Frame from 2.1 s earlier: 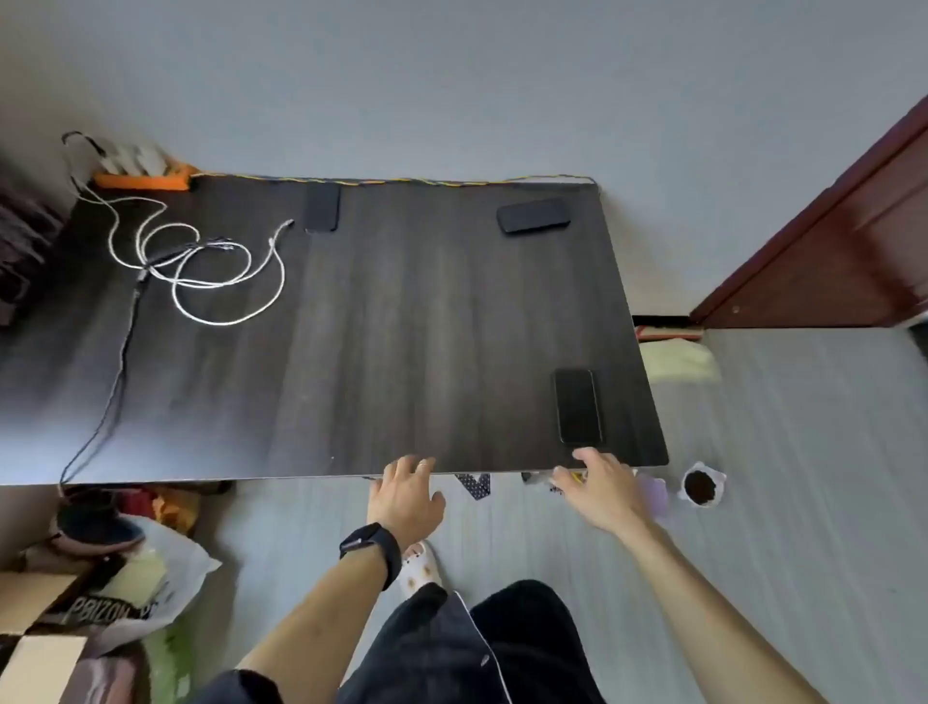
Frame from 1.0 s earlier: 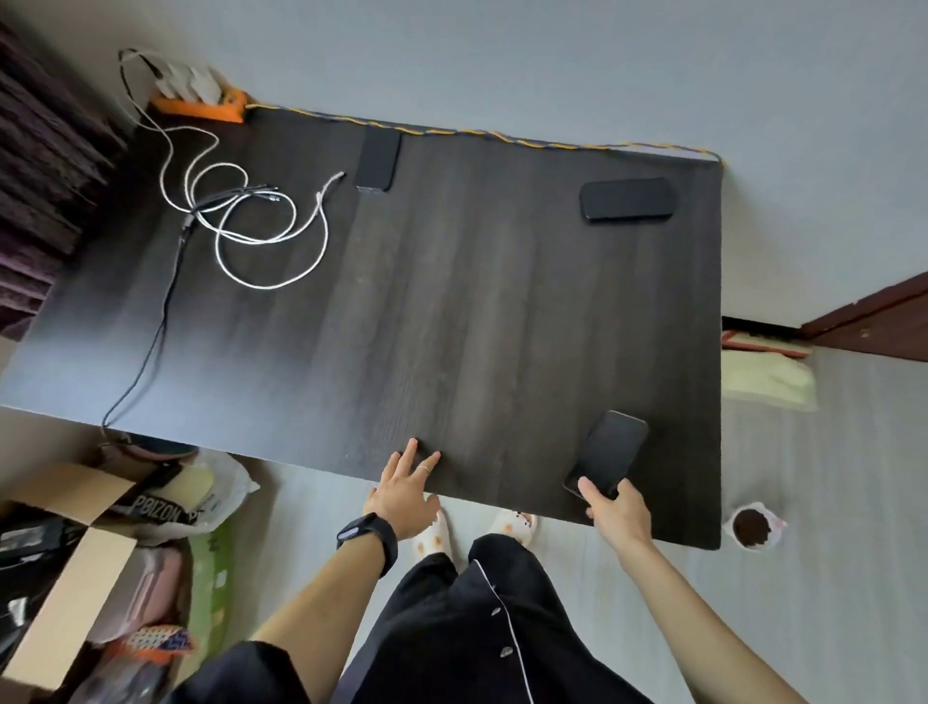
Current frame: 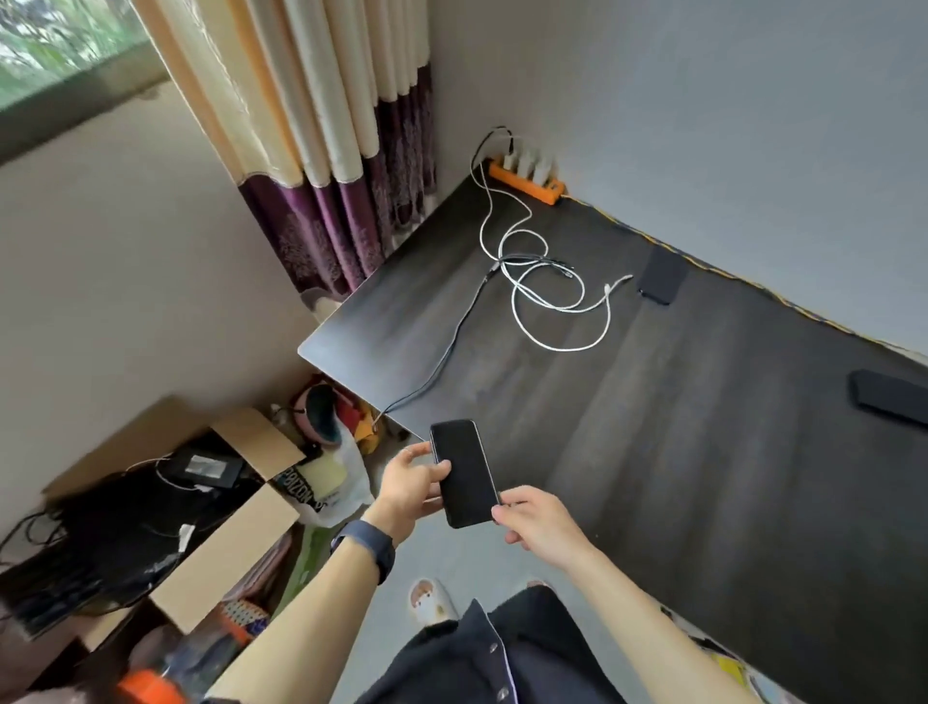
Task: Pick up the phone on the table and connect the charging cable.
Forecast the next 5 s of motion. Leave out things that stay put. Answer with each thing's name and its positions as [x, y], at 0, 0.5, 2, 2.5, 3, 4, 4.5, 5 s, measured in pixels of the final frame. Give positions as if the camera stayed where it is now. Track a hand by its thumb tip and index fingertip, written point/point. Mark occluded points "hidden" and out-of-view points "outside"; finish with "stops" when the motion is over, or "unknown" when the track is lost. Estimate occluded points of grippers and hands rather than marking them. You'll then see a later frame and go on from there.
black phone with silver rim: [464, 472] [312, 456] [350, 263] [459, 345] [390, 361] [450, 332] [411, 287] [406, 269]
dark multi-plug charging cable: [464, 319] [464, 319] [541, 350] [527, 413] [514, 401] [505, 366] [497, 358] [520, 297]
left hand: [448, 467]/[439, 449] [298, 473]/[300, 458] [335, 268]/[331, 258] [446, 340]/[471, 328] [384, 353]/[403, 343] [433, 329]/[429, 320] [394, 289]/[392, 284] [392, 271]/[392, 268]
right hand: [493, 511]/[495, 505] [383, 422]/[382, 394] [541, 339]/[547, 335] [488, 286]/[473, 317] [565, 198]/[544, 202] [500, 389]/[518, 397] [489, 303]/[508, 307] [524, 243]/[522, 251]

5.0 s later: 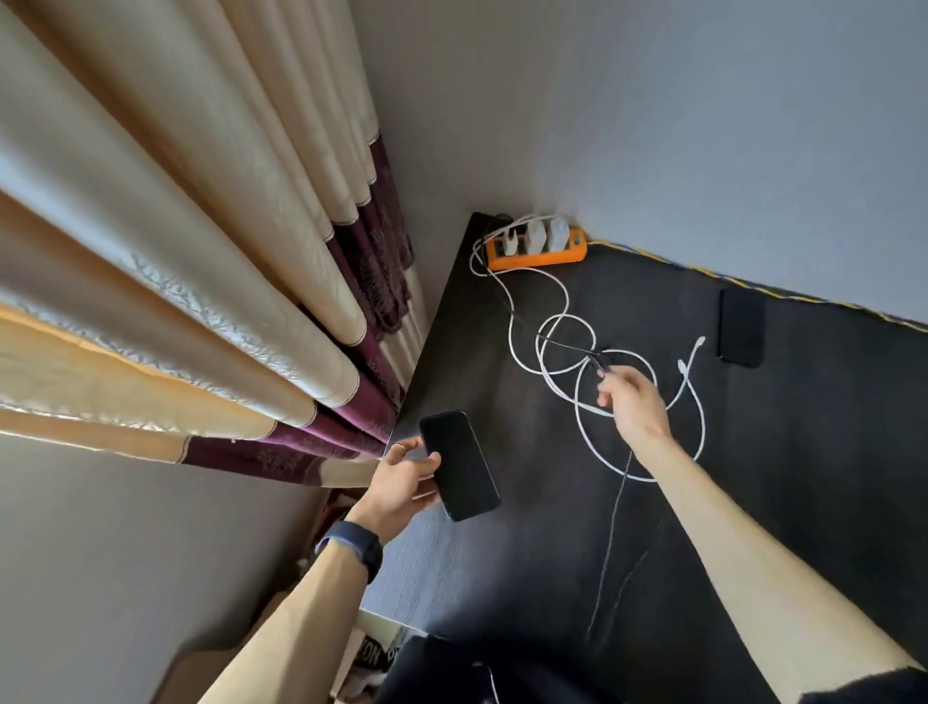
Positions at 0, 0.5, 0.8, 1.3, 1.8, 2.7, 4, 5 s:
black phone with silver rim: [460, 464] [560, 432] [597, 455] [574, 458] [562, 433] [572, 449] [588, 461] [589, 464]
dark multi-plug charging cable: [626, 467] [666, 576] [683, 620] [692, 612] [699, 615] [708, 669] [707, 670] [700, 657]
left hand: [438, 464]/[431, 447] [545, 433]/[553, 417] [580, 455]/[573, 429] [552, 462]/[545, 440] [537, 436]/[546, 422] [549, 457]/[541, 444] [567, 473]/[550, 447] [570, 476]/[537, 429]
right hand: [605, 380]/[599, 382] [629, 499]/[605, 494] [665, 565]/[654, 585] [663, 518]/[658, 540] [674, 524]/[664, 531] [665, 543]/[661, 542] [667, 528]/[707, 564] [659, 531]/[698, 562]

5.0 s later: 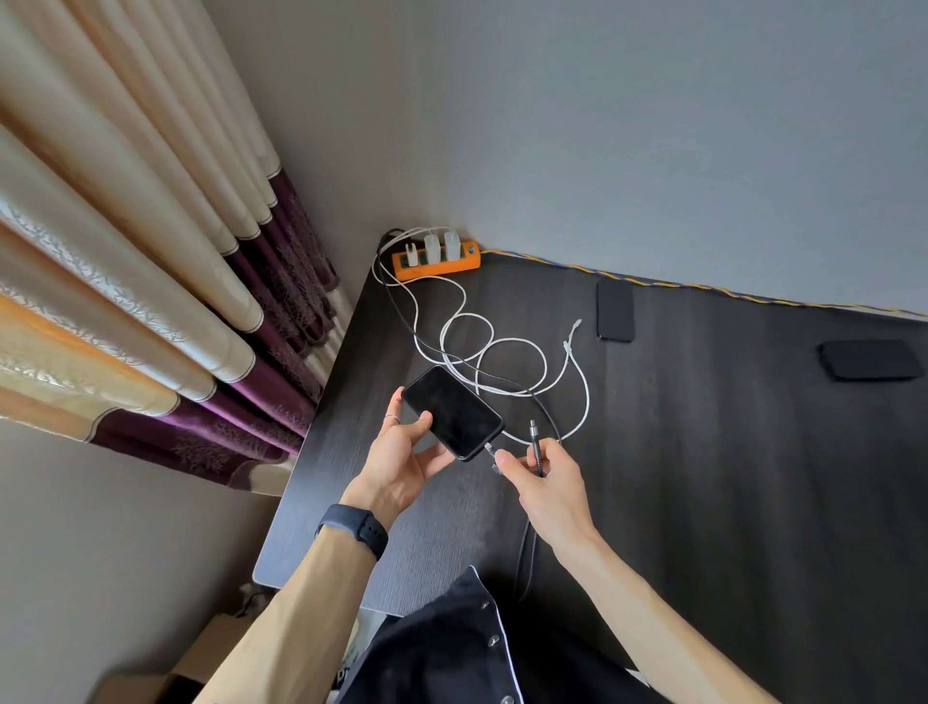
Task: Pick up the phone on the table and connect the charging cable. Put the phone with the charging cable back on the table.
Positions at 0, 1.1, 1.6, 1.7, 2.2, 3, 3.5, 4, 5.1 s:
black phone with silver rim: [454, 412] [456, 411] [456, 414] [457, 414] [459, 411] [395, 414] [328, 471] [325, 482] [303, 470]
dark multi-plug charging cable: [528, 540] [528, 528] [525, 530] [525, 531] [524, 529] [484, 547] [533, 492] [393, 508] [385, 526]
left hand: [434, 421]/[412, 390] [440, 418]/[413, 385] [440, 424]/[413, 393] [441, 424]/[415, 393] [444, 424]/[418, 389] [382, 405]/[379, 352] [313, 462]/[341, 410] [313, 488]/[322, 444] [338, 498]/[298, 453]
right hand: [500, 450]/[529, 469] [507, 445]/[539, 464] [504, 443]/[536, 463] [505, 442]/[537, 464] [507, 448]/[542, 467] [456, 498]/[478, 483] [506, 507]/[542, 508] [425, 530]/[407, 513] [393, 546]/[410, 530]

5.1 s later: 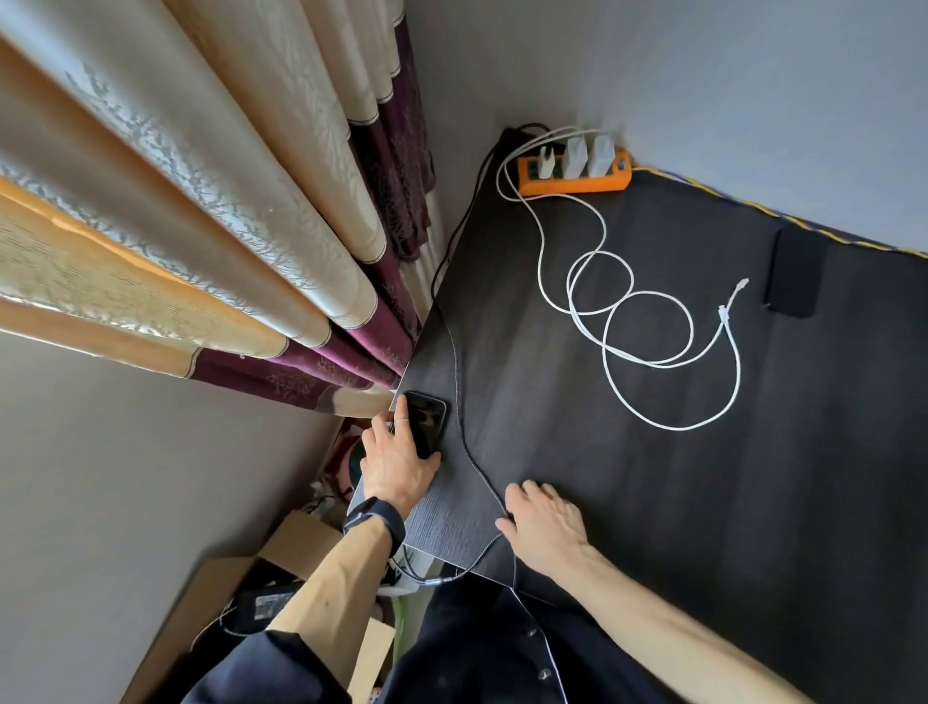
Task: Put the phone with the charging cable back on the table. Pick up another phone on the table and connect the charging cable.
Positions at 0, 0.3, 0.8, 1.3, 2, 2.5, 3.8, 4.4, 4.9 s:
black phone with silver rim: [418, 434] [415, 443] [417, 451] [418, 456] [415, 451] [419, 448] stops
slim black phone: [795, 271] [795, 271] [795, 271] [795, 271] [795, 271] [795, 271] [795, 271] [795, 271] [815, 321]
dark multi-plug charging cable: [503, 508] [493, 468] [502, 485] [483, 561] [503, 538] [372, 490] stops
left hand: [439, 454]/[397, 397] [438, 471]/[393, 415] [431, 484]/[399, 426] [440, 484]/[406, 431] [431, 488]/[391, 429] [439, 477]/[389, 425] [698, 431]/[683, 373] [848, 324]/[813, 275] [834, 368]/[812, 321]
right hand: [497, 517]/[514, 500] [489, 471]/[501, 467] [497, 493]/[512, 489] [471, 521]/[456, 508] [526, 505]/[523, 502] [538, 517]/[537, 464] [757, 498]/[754, 462] [862, 443]/[888, 405] [859, 446]/[887, 408]

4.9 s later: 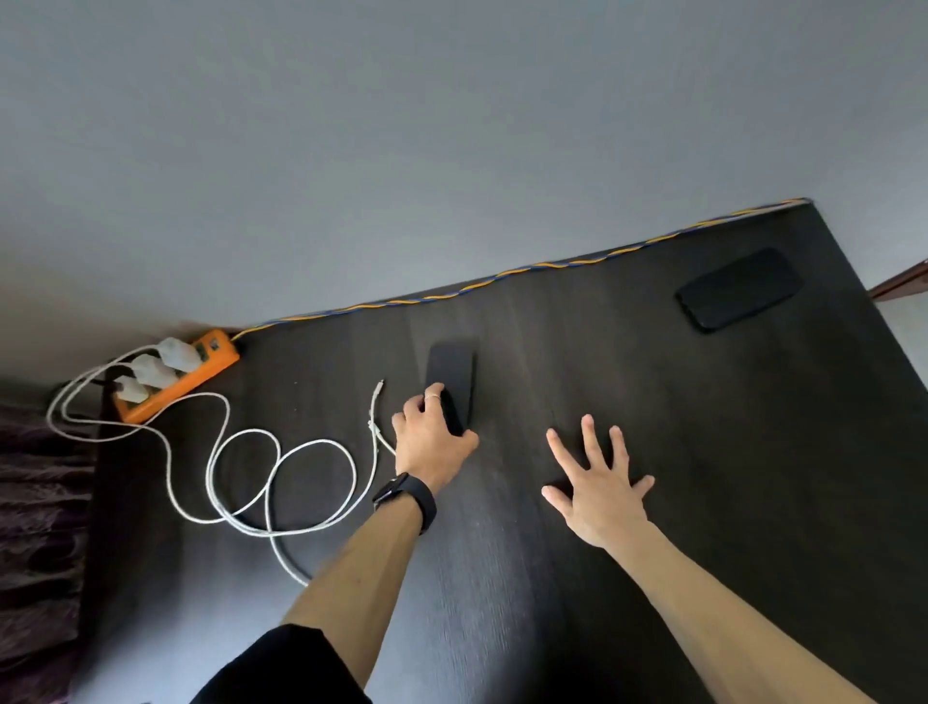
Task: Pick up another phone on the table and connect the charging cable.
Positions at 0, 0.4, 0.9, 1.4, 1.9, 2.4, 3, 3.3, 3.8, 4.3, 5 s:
slim black phone: [450, 386] [471, 539] [293, 657] [168, 703] outside outside outside outside outside outside outside
white charging cable: [283, 559] [283, 559] [364, 585] [317, 588] outside outside outside outside outside outside outside
left hand: [471, 434]/[440, 393] [472, 606]/[444, 540] [268, 684]/[267, 663] outside outside outside outside outside outside outside outside
right hand: [544, 488]/[553, 431] [477, 480]/[489, 489] [356, 495]/[386, 492] [385, 478]/[408, 461] outside outside outside outside outside outside outside

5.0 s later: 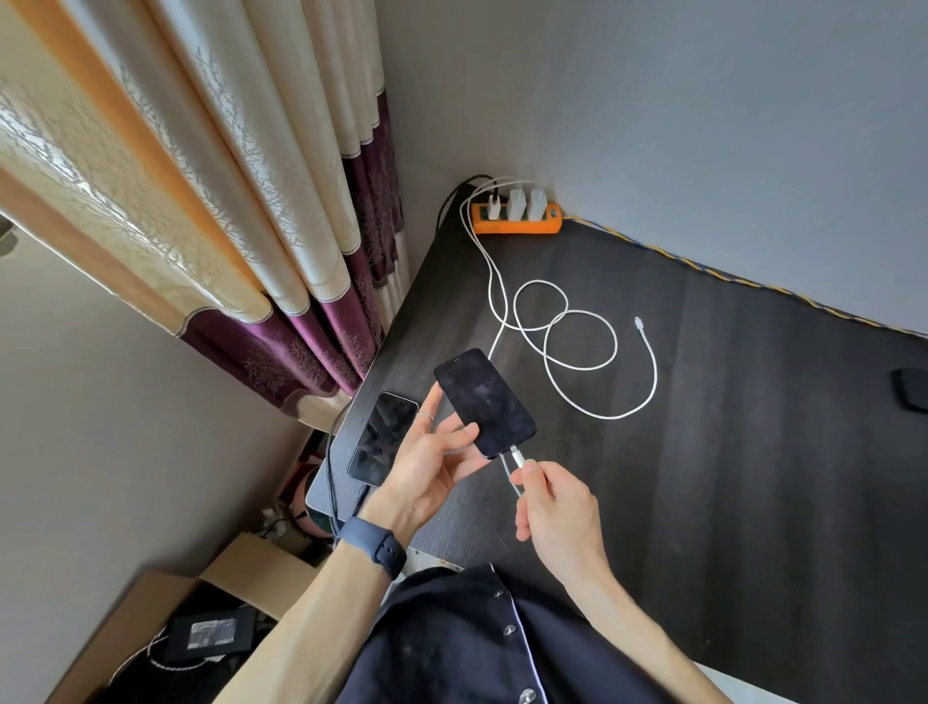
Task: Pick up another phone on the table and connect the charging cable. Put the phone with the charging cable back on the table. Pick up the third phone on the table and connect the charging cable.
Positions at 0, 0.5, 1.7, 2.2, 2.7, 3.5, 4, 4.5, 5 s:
slim black phone: [486, 404] [487, 410] [446, 475] [456, 455] [446, 457] [438, 454] [438, 454] hidden hidden
white charging cable: [493, 345] [495, 348] [494, 416] [499, 390] [499, 390] [499, 390] [499, 390] hidden hidden
left hand: [480, 435]/[456, 382] [480, 443]/[452, 387] [413, 490]/[432, 434] [470, 493]/[445, 441] [453, 497]/[435, 440] [522, 486]/[506, 459] [813, 556]/[796, 528] outside/[921, 423] outside
right hand: [535, 465]/[514, 488] [530, 477]/[512, 499] [505, 536]/[517, 509] [506, 555]/[521, 506] [486, 567]/[497, 512] [642, 564]/[649, 531] [909, 612]/[908, 589] outside outside

